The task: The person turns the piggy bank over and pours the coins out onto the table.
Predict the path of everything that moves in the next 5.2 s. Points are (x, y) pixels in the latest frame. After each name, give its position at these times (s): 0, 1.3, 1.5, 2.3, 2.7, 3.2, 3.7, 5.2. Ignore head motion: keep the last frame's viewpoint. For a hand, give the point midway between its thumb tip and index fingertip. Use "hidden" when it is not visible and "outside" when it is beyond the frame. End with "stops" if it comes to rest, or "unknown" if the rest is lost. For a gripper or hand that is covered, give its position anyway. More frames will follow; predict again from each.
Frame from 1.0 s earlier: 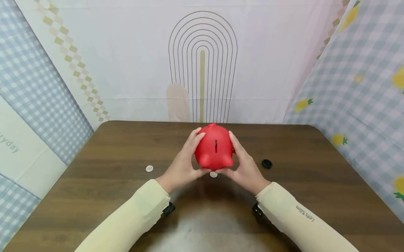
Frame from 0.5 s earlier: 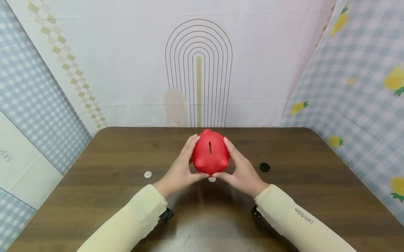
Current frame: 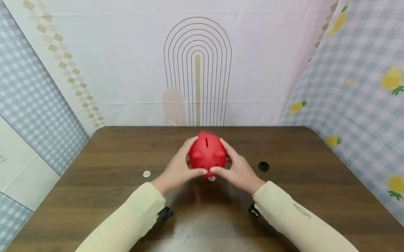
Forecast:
red piggy bank: (207, 153) (208, 148) (207, 159) (208, 151) (209, 146) (208, 153) (209, 143) (209, 147)

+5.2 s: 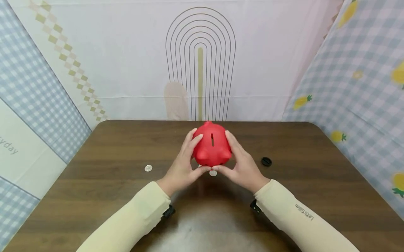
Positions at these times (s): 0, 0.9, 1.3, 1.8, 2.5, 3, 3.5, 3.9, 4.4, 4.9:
red piggy bank: (211, 144) (213, 142) (212, 149) (211, 151) (213, 141) (212, 141) (213, 141) (212, 147) (212, 152) (209, 154)

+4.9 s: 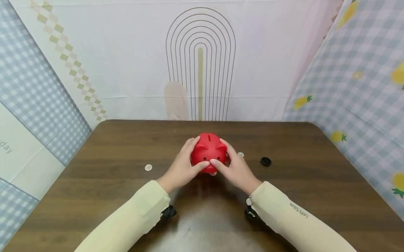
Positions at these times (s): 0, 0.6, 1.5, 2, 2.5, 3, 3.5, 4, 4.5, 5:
red piggy bank: (209, 153) (211, 141) (208, 152) (210, 152) (217, 148) (226, 139) (229, 137) (228, 136) stops
left hand: (207, 150) (208, 146) (206, 148) (208, 147) (214, 146) (223, 136) (225, 135) (225, 133) (224, 132) (221, 132)
right hand: (216, 150) (219, 147) (216, 148) (217, 147) (225, 146) (234, 135) (237, 135) (236, 133) (235, 131) (231, 132)

